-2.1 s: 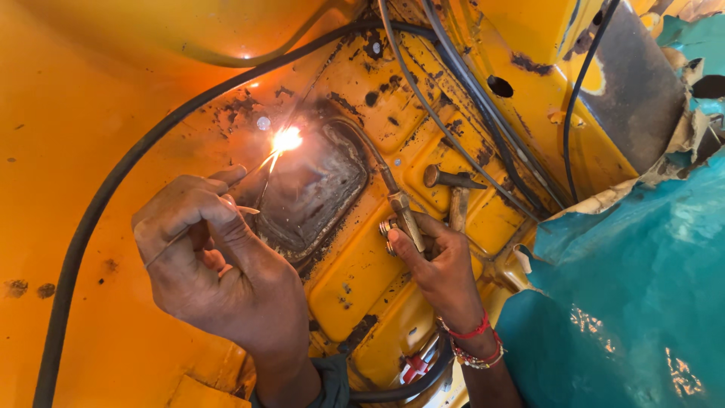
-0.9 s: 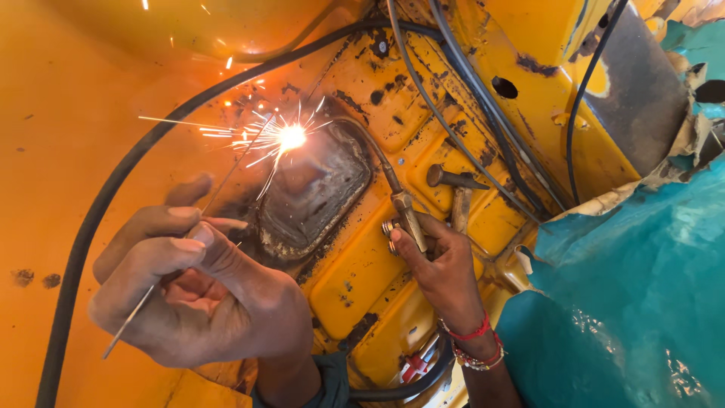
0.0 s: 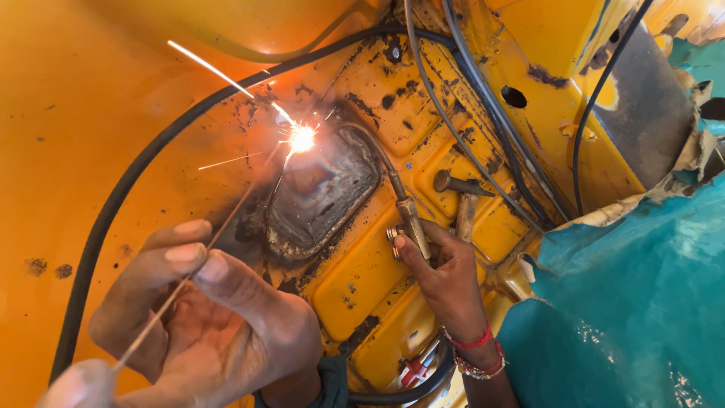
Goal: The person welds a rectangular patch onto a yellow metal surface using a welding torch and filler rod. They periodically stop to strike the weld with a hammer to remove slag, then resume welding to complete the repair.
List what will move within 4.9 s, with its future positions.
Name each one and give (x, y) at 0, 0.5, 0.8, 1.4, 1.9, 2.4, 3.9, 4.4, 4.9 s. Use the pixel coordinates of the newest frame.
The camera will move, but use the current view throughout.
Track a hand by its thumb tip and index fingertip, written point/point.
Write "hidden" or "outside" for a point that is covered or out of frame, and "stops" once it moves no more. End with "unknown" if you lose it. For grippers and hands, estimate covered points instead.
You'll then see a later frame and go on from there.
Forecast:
thin metal filler rod: (212, 244) (246, 206) (238, 208) (248, 197) (173, 259) (217, 192) (226, 182) (232, 182) (232, 181)
left hand: (199, 258)/(54, 374) (222, 229)/(197, 272) (218, 236)/(194, 275) (231, 212)/(210, 237) (165, 343)/(103, 382) (210, 221)/(181, 252) (218, 218)/(183, 238) (226, 223)/(193, 244) (227, 217)/(197, 239)

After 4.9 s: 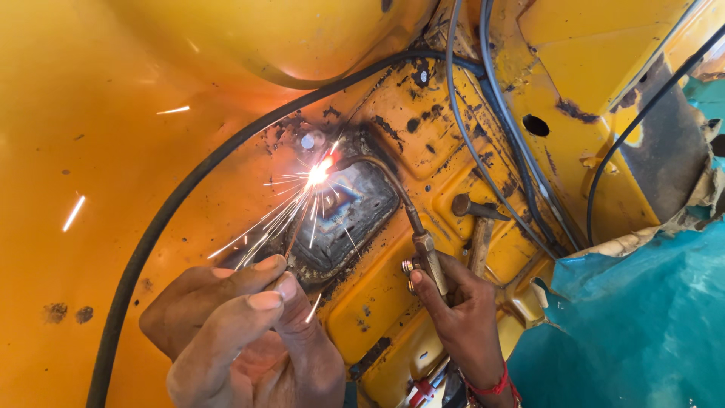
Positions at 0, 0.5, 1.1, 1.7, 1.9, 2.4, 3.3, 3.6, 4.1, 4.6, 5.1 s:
left hand: (287, 273)/(261, 301) (286, 274)/(260, 301) (283, 273)/(261, 297) (281, 274)/(258, 301) (282, 274)/(254, 299) (280, 272)/(252, 300) (279, 268)/(265, 288) (283, 267)/(267, 292) (283, 262)/(267, 288) (280, 261)/(257, 274) (279, 260)/(266, 291)

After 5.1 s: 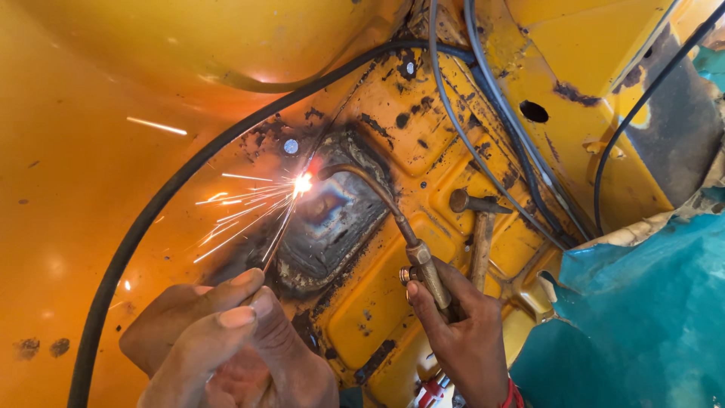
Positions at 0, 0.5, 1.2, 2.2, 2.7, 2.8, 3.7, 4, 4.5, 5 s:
left hand: (257, 283)/(246, 318) (264, 284)/(254, 324) (263, 272)/(257, 314) (265, 286)/(250, 318) (268, 287)/(240, 311) (261, 288)/(238, 314) (251, 304)/(237, 321) (257, 294)/(240, 309) (271, 273)/(241, 291) (269, 277)/(247, 290)

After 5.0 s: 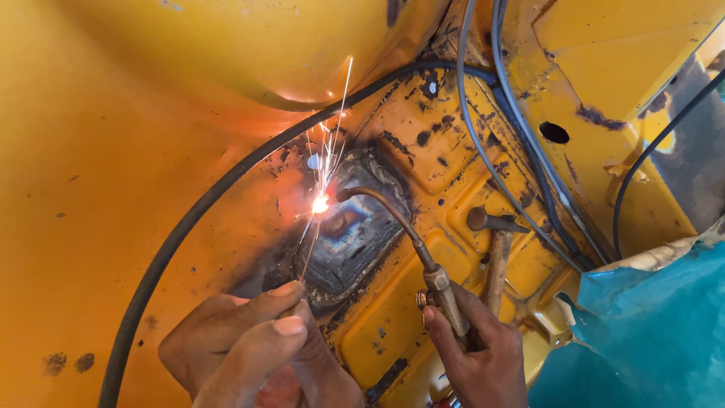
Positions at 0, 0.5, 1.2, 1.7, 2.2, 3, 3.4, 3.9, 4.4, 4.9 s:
left hand: (306, 293)/(284, 305) (286, 311)/(275, 309) (308, 302)/(288, 311) (303, 300)/(285, 314) (307, 299)/(290, 312) (318, 291)/(297, 305) (306, 290)/(289, 308) (309, 289)/(287, 305) (312, 303)/(290, 310) (312, 292)/(287, 306)

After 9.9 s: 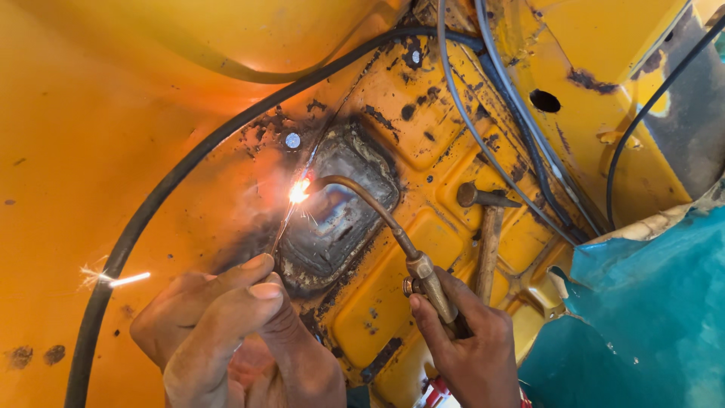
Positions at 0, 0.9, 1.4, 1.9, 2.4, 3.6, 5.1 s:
left hand: (284, 289)/(259, 300) (279, 289)/(250, 293) (279, 289)/(256, 295) (274, 276)/(256, 292) (281, 280)/(254, 288) (275, 269)/(255, 292) (270, 273)/(252, 286)

